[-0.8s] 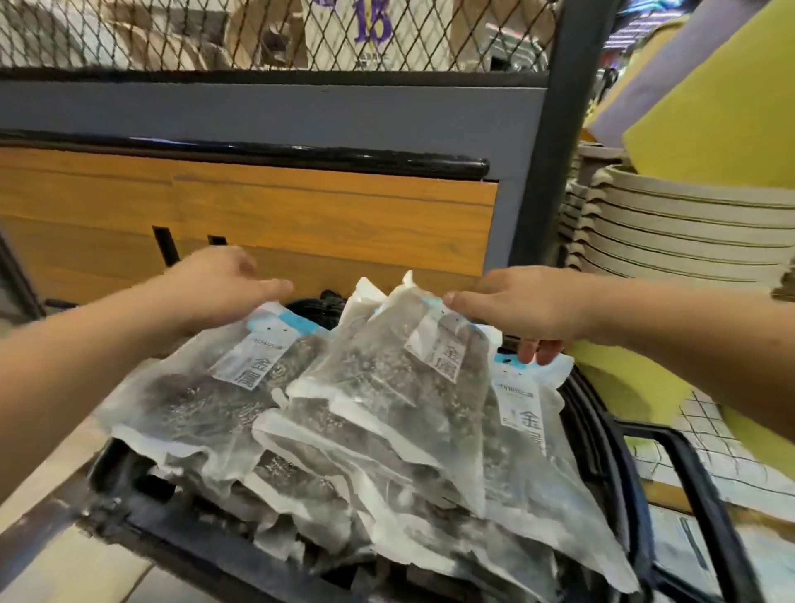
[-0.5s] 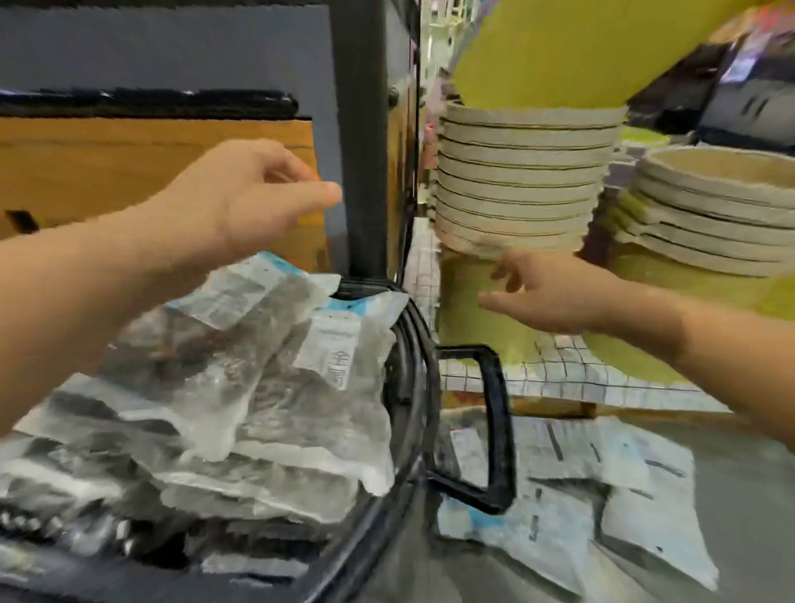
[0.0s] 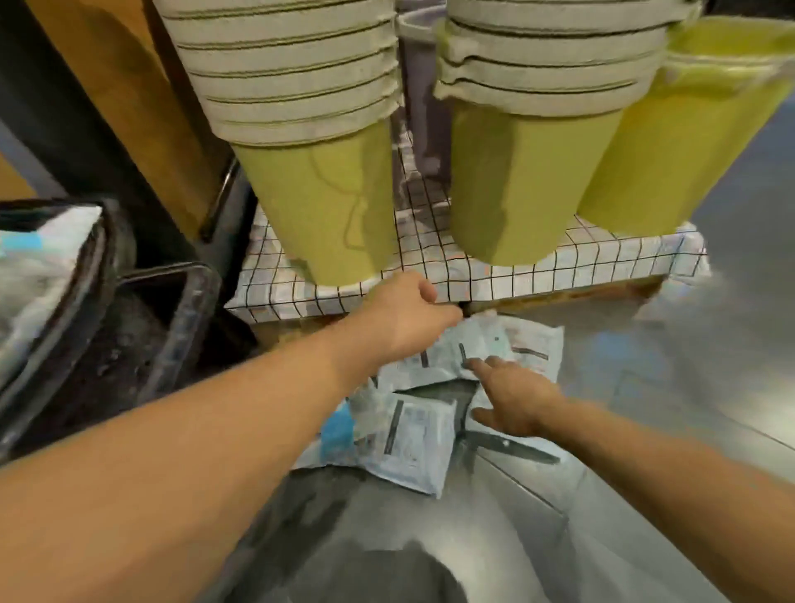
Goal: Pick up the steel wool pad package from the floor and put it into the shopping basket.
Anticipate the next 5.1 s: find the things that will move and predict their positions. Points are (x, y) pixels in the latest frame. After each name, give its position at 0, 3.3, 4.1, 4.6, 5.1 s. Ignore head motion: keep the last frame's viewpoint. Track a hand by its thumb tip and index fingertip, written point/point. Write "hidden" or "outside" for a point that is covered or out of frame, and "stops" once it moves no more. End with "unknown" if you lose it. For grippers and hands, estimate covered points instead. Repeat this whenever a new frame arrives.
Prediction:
steel wool pad package: (379, 438) hidden (46, 267) stops

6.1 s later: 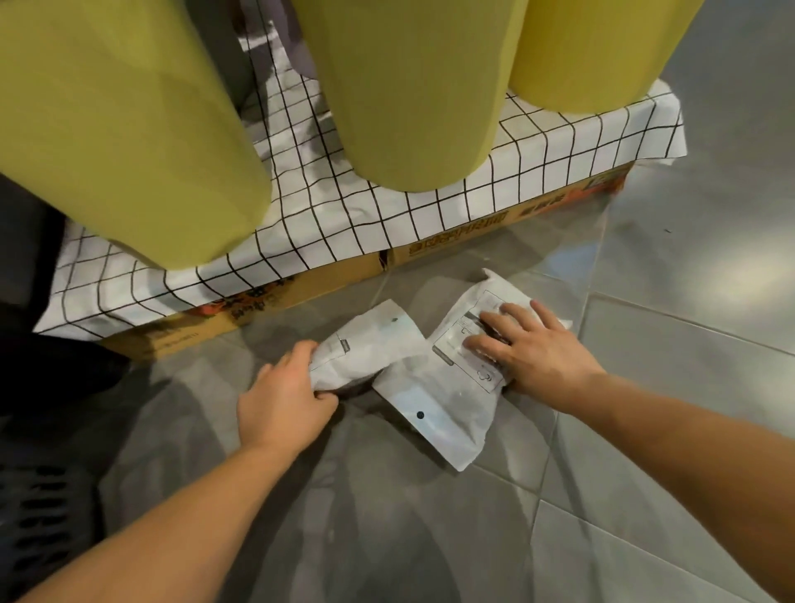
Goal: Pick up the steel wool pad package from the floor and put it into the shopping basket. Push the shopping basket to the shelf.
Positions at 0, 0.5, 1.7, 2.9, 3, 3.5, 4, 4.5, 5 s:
black shopping basket: (37, 522) (37, 522) (37, 522) (37, 522) (37, 522) (141, 520) (157, 523) (132, 540) outside
steel wool pad package: (360, 348) (319, 257) hidden hidden hidden hidden hidden hidden hidden
steel wool pad package: (462, 370) (526, 316) hidden hidden hidden hidden hidden hidden hidden
left hand: (328, 387)/(319, 341) (334, 222)/(302, 232) unknown
right hand: (498, 373)/(464, 330) (532, 293)/(534, 306) unknown

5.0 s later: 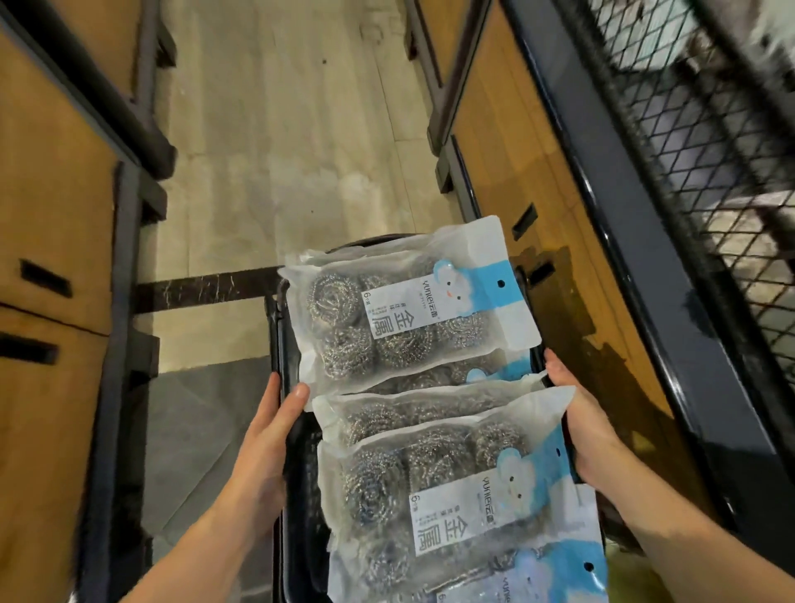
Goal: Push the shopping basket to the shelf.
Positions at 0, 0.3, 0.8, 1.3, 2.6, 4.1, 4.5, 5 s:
black shopping basket: (422, 448) (355, 348) (294, 91) outside outside outside stops
steel wool pad package: (447, 491) (447, 491) (447, 491) (447, 491) (447, 491) (447, 491) (447, 491) outside
left hand: (298, 390)/(282, 361) (154, 193)/(176, 207) outside outside outside outside outside outside
right hand: (553, 363)/(526, 355) (501, 198)/(491, 221) outside outside outside outside outside outside

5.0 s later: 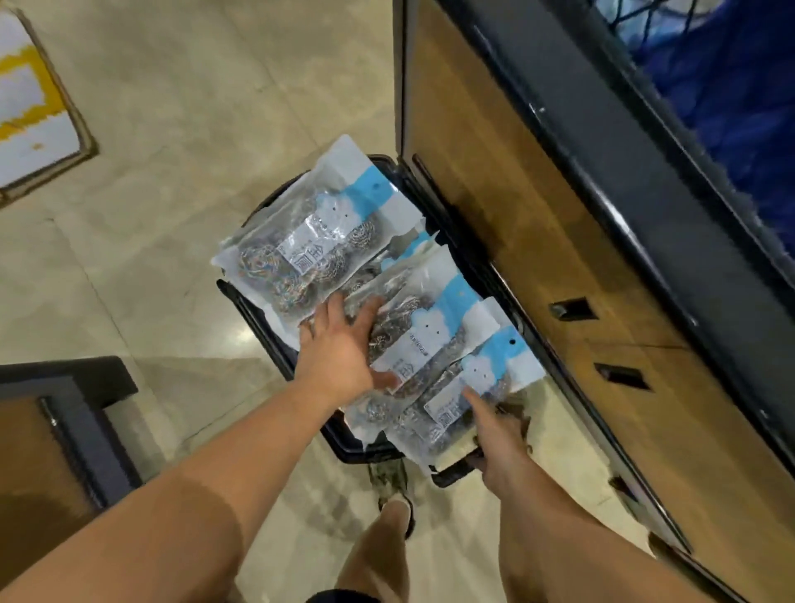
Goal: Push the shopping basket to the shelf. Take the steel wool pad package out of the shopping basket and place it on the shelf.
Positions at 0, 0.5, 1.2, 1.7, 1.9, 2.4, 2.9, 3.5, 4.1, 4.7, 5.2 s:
steel wool pad package: (462, 388) (469, 398) (495, 403) hidden hidden hidden hidden hidden hidden hidden hidden
steel wool pad package: (407, 342) (407, 340) (335, 302) hidden hidden hidden hidden outside outside stops
left hand: (400, 378)/(376, 290) (390, 375)/(374, 308) (340, 339)/(282, 255) unknown
right hand: (461, 378)/(485, 407) (454, 390)/(478, 405) (483, 400)/(505, 394) unknown

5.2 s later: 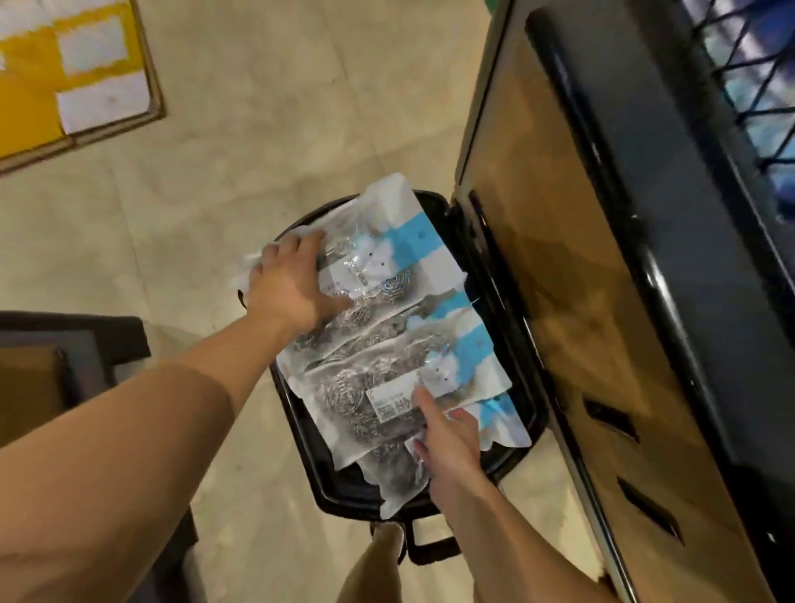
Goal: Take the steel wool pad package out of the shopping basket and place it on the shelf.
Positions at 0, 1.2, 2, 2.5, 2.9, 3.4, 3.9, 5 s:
steel wool pad package: (429, 454) (429, 454) hidden hidden hidden hidden hidden (431, 429)

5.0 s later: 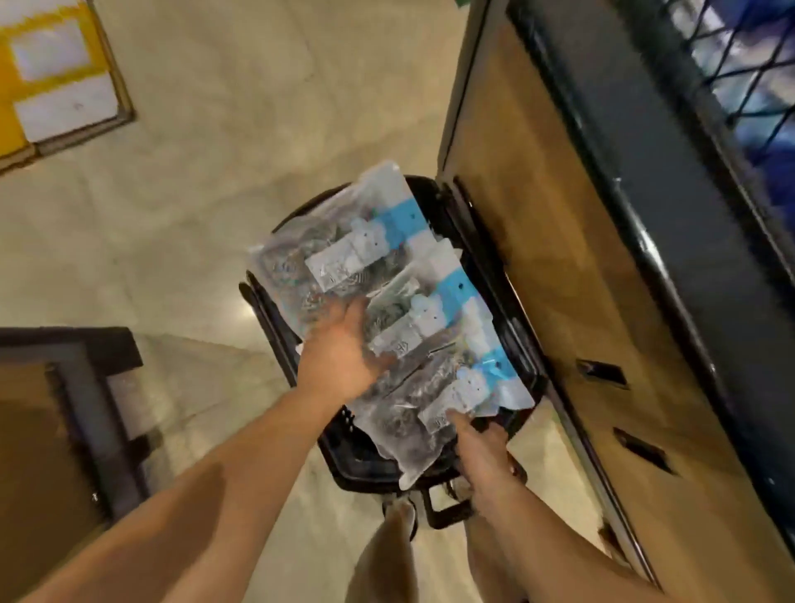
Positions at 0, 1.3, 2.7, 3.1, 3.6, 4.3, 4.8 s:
steel wool pad package: (397, 326) (218, 227) hidden hidden hidden hidden hidden
steel wool pad package: (441, 400) (529, 409) hidden hidden hidden hidden hidden
left hand: (395, 355)/(364, 301) (216, 303)/(93, 174) unknown
right hand: (443, 405)/(476, 425) (561, 452)/(617, 373) unknown

